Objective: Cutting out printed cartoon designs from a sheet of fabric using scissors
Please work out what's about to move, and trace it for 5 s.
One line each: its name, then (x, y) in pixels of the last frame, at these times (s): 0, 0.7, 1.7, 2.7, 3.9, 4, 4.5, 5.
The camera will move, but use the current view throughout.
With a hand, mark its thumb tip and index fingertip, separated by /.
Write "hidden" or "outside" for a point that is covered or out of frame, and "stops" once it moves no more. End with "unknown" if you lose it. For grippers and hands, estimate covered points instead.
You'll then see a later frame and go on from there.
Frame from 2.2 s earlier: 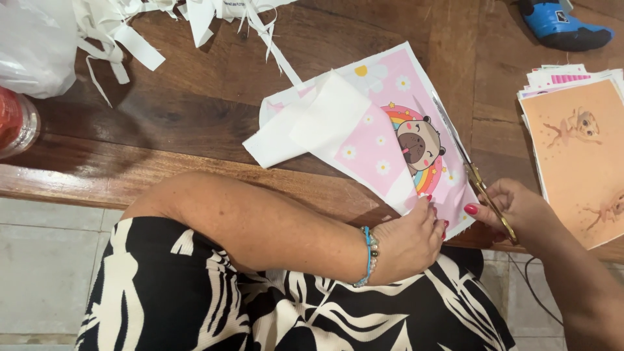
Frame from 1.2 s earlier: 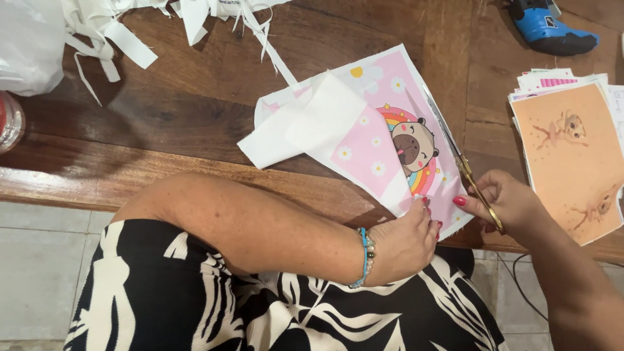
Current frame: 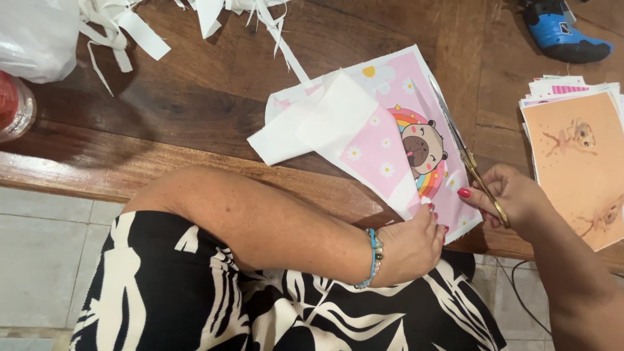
gold-handled scissors: (469, 159) (469, 154) (476, 139) (467, 125) (459, 125) (457, 124) stops
pink capybara-print fabric sheet: (385, 138) (385, 136) (404, 152) (460, 147) (439, 153) (437, 154) (430, 155) (427, 156)
left hand: (420, 258)/(444, 238) (419, 261)/(445, 240) (400, 78)/(394, 57) (479, 76)/(454, 69) (456, 80)/(437, 84) (452, 84)/(419, 82) (443, 80)/(420, 83) (442, 84)/(437, 91)
right hand: (461, 193)/(481, 191) (459, 188)/(482, 186) (482, 172)/(481, 161) (472, 167)/(475, 144) (462, 173)/(471, 142) (459, 173)/(466, 140) (459, 171)/(464, 140) (452, 170)/(455, 140)

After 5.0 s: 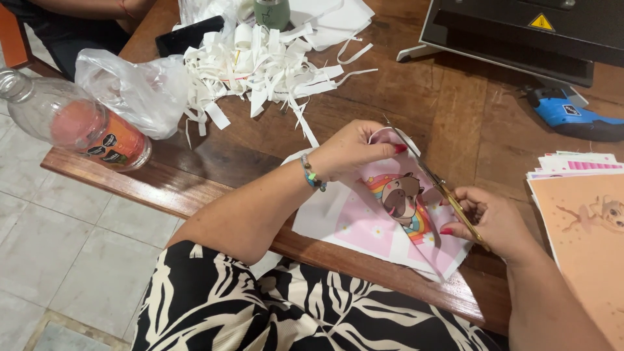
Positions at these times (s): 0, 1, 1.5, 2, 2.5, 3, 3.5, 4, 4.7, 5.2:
left hand: (395, 150)/(392, 154) (404, 154)/(406, 155) (406, 157)/(407, 157) (405, 158)/(390, 161) (395, 136)/(394, 152) (398, 139)/(386, 156) (403, 144)/(374, 158) (399, 138)/(395, 157) (399, 145)/(390, 156) (396, 150)/(384, 162)
right hand: (442, 230)/(448, 203) (437, 230)/(440, 204) (436, 231)/(439, 206) (435, 230)/(438, 205) (437, 231)/(439, 204) (433, 230)/(436, 205) stops

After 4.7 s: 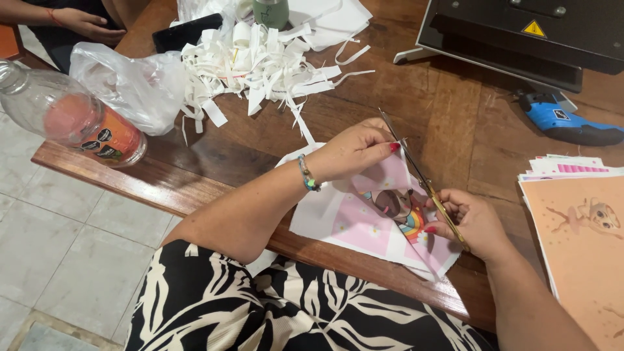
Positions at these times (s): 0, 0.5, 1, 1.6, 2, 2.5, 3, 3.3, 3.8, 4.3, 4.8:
gold-handled scissors: (428, 186) (428, 188) (427, 188) (466, 166) (471, 157) (473, 156) (452, 167) (507, 148) (525, 142) (555, 134) (543, 140)
pink capybara-print fabric sheet: (376, 209) (377, 210) (376, 209) (378, 197) (387, 197) (396, 195) (414, 186) (415, 185) (415, 189) (426, 178) (423, 162)
left hand: (397, 147)/(388, 158) (394, 151)/(381, 163) (396, 154)/(382, 167) (276, 59)/(252, 33) (380, 138)/(350, 123) (373, 154)/(373, 118) (380, 156)/(379, 159) (359, 219)/(374, 206) (379, 142)/(372, 141) (375, 113)/(402, 95) (378, 252)/(397, 227)
right hand: (425, 228)/(429, 203) (426, 232)/(427, 206) (426, 229)/(429, 207) (452, 195)/(460, 186) (454, 192)/(474, 179) (457, 189)/(478, 180) (455, 203)/(465, 182) (494, 185)/(511, 168) (518, 174)/(534, 160) (533, 161)/(559, 150) (522, 170)/(550, 154)

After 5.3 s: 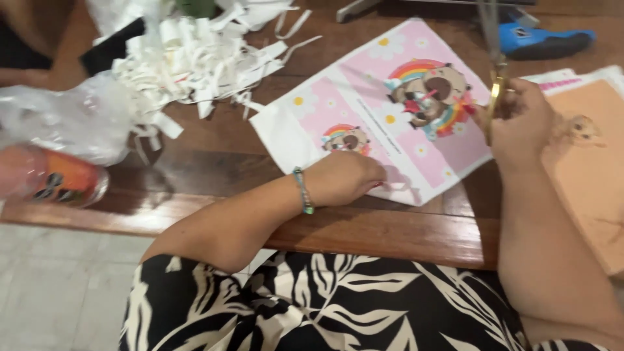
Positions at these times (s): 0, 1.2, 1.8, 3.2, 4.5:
gold-handled scissors: (498, 68) (498, 72) (493, 74) (438, 104) (452, 104)
left hand: (377, 184)/(380, 185) (375, 171)/(361, 141) (368, 154)/(364, 144) (365, 159)/(361, 143) (231, 44)/(248, 29)
right hand: (469, 107)/(502, 86) (473, 108)/(500, 95) (474, 111)/(496, 96) (442, 142)/(461, 117) (453, 136)/(468, 113)

